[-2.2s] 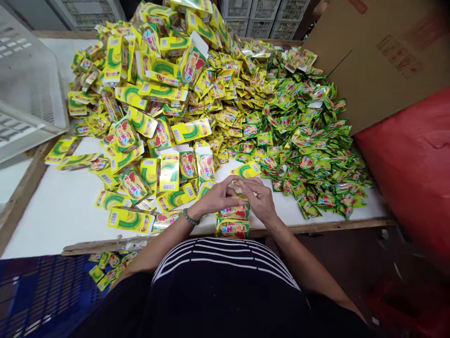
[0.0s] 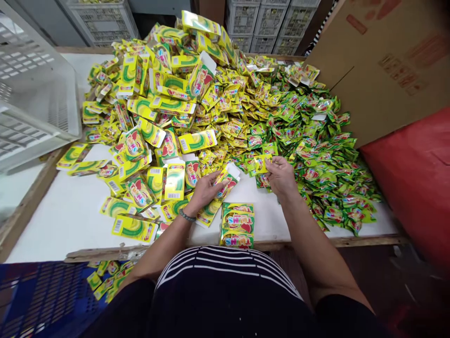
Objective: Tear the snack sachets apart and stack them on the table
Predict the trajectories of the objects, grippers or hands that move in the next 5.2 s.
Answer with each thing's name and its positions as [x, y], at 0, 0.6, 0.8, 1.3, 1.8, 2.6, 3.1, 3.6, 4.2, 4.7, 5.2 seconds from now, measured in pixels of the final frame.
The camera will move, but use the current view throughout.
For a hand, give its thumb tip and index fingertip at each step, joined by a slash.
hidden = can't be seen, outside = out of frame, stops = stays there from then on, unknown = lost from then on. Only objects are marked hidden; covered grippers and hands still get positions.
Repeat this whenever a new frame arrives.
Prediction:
yellow-green snack box: [226, 182] [228, 191] [228, 190] [227, 193] [229, 196] [229, 191] [228, 189] [229, 195] [230, 197] stops
small yellow snack sachets: [262, 164] [235, 176] [233, 178] [234, 179] [236, 183] hidden hidden hidden hidden hidden hidden
left hand: [229, 183]/[225, 173] [232, 185]/[231, 178] [234, 187]/[231, 177] [235, 191]/[234, 178] [234, 191]/[233, 179] [232, 185]/[229, 171] [231, 181]/[229, 174] [230, 184]/[221, 176] [234, 187]/[231, 178] [236, 190]/[236, 183] [234, 185]/[231, 177]
right hand: [264, 160]/[271, 162] [238, 178]/[246, 175] [238, 175]/[243, 178] [241, 180]/[239, 185] unknown

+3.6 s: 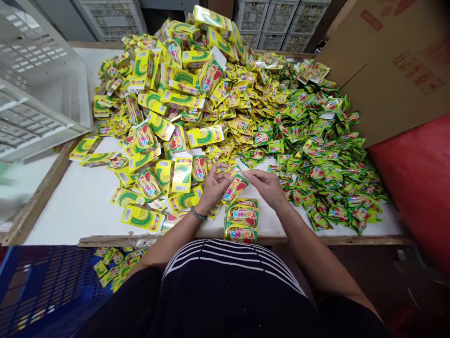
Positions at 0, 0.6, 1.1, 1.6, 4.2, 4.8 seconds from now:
yellow-green snack box: hidden hidden hidden hidden [211, 217] [221, 213]
left hand: [236, 176]/[227, 169] [240, 179]/[237, 171] [242, 182]/[242, 176] [241, 178]/[237, 170] [101, 256]/[97, 240] [211, 192]/[215, 187]
right hand: [243, 176]/[239, 176] [246, 181]/[245, 178] [248, 185]/[247, 184] [243, 185]/[242, 178] [219, 220]/[201, 211] [227, 219]/[218, 202]

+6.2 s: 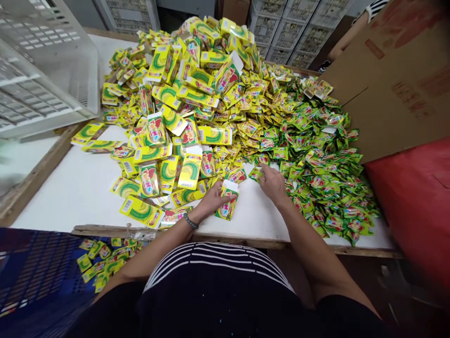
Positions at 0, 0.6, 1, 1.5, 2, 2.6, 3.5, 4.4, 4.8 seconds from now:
yellow-green snack box: [237, 176] [237, 176] [237, 176] [237, 176] [235, 177] [251, 191] stops
small green snack sachet: [256, 174] [263, 183] [245, 188] [240, 192] [234, 190] [235, 187] [233, 190] hidden hidden
small yellow snack sachet: hidden hidden hidden hidden hidden hidden [242, 185] [232, 191] hidden
left hand: [237, 197]/[231, 188] [236, 197]/[228, 190] [238, 200]/[233, 195] [237, 201]/[234, 196] [233, 196]/[229, 190] [231, 189]/[224, 186] [237, 199]/[233, 190] stops
right hand: [265, 176]/[260, 165] [264, 187]/[260, 176] [254, 189]/[251, 180] [243, 192]/[240, 186] [234, 175]/[229, 173] unknown

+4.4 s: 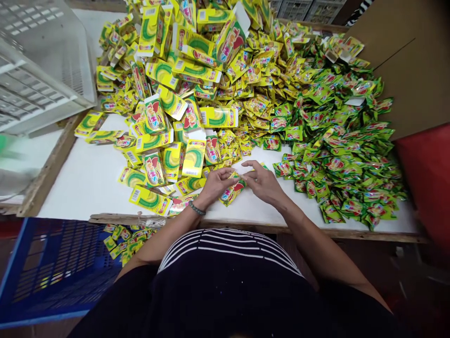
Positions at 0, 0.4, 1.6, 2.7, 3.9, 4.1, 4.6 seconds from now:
yellow-green snack box: [233, 191] [239, 185] [230, 210] [233, 208] [235, 208] [233, 210] [234, 206]
left hand: [243, 180]/[238, 173] [246, 182]/[243, 176] [236, 212]/[231, 208] [237, 208]/[232, 195] [238, 204]/[235, 193] [238, 203]/[235, 194] [238, 200]/[244, 194]
right hand: [243, 178]/[240, 167] [246, 175]/[245, 164] [240, 196]/[231, 199] [240, 196]/[238, 187] [238, 200]/[233, 194] [236, 198]/[230, 195] [251, 182]/[254, 168]

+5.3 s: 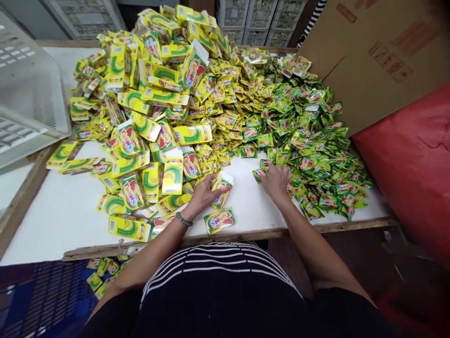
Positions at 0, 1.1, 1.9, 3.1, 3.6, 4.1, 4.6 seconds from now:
yellow-green snack box: [221, 190] [212, 189] [217, 199] [217, 198] [215, 195] [216, 197] [218, 198]
green and yellow snack sachets: [260, 174] [227, 158] [227, 181] [221, 183] hidden hidden hidden
left hand: [227, 188]/[220, 180] [219, 187]/[214, 180] [224, 191]/[222, 183] [226, 191]/[222, 182] [219, 183]/[215, 177] [219, 184]/[211, 179] [220, 185]/[215, 179]
right hand: [257, 172]/[264, 167] [229, 162]/[223, 160] [225, 182]/[227, 181] [222, 182]/[214, 167] [221, 185]/[221, 185] [219, 186]/[220, 185] [225, 188]/[220, 186]

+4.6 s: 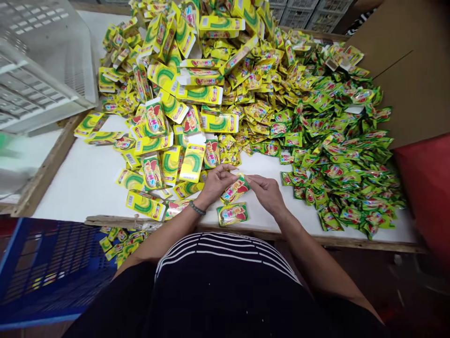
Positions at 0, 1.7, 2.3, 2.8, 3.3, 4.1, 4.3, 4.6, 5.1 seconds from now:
yellow-green snack box: [235, 190] [234, 220] stops
yellow-green snack box: [192, 161] [192, 161] [192, 161] [192, 161] [192, 161] [192, 161] [193, 161] [187, 160] [236, 187]
bunch of yellow-green snack sachets: hidden [259, 175] [264, 178] [247, 182] [240, 180] [240, 183] [242, 186] [251, 179] [254, 174]
left hand: [241, 178]/[235, 171] [236, 171]/[237, 169] [242, 175]/[242, 167] [252, 183]/[241, 179] [241, 179]/[232, 177] [235, 182]/[226, 179] [209, 170]/[193, 160] [202, 167]/[195, 159] [246, 189]/[240, 181]
right hand: [244, 181]/[238, 179] [258, 176]/[258, 170] [261, 177]/[263, 168] [250, 183]/[252, 169] [239, 182]/[241, 172] [238, 182]/[238, 180] [238, 186]/[242, 189] [248, 178]/[250, 179] [247, 174]/[250, 177]

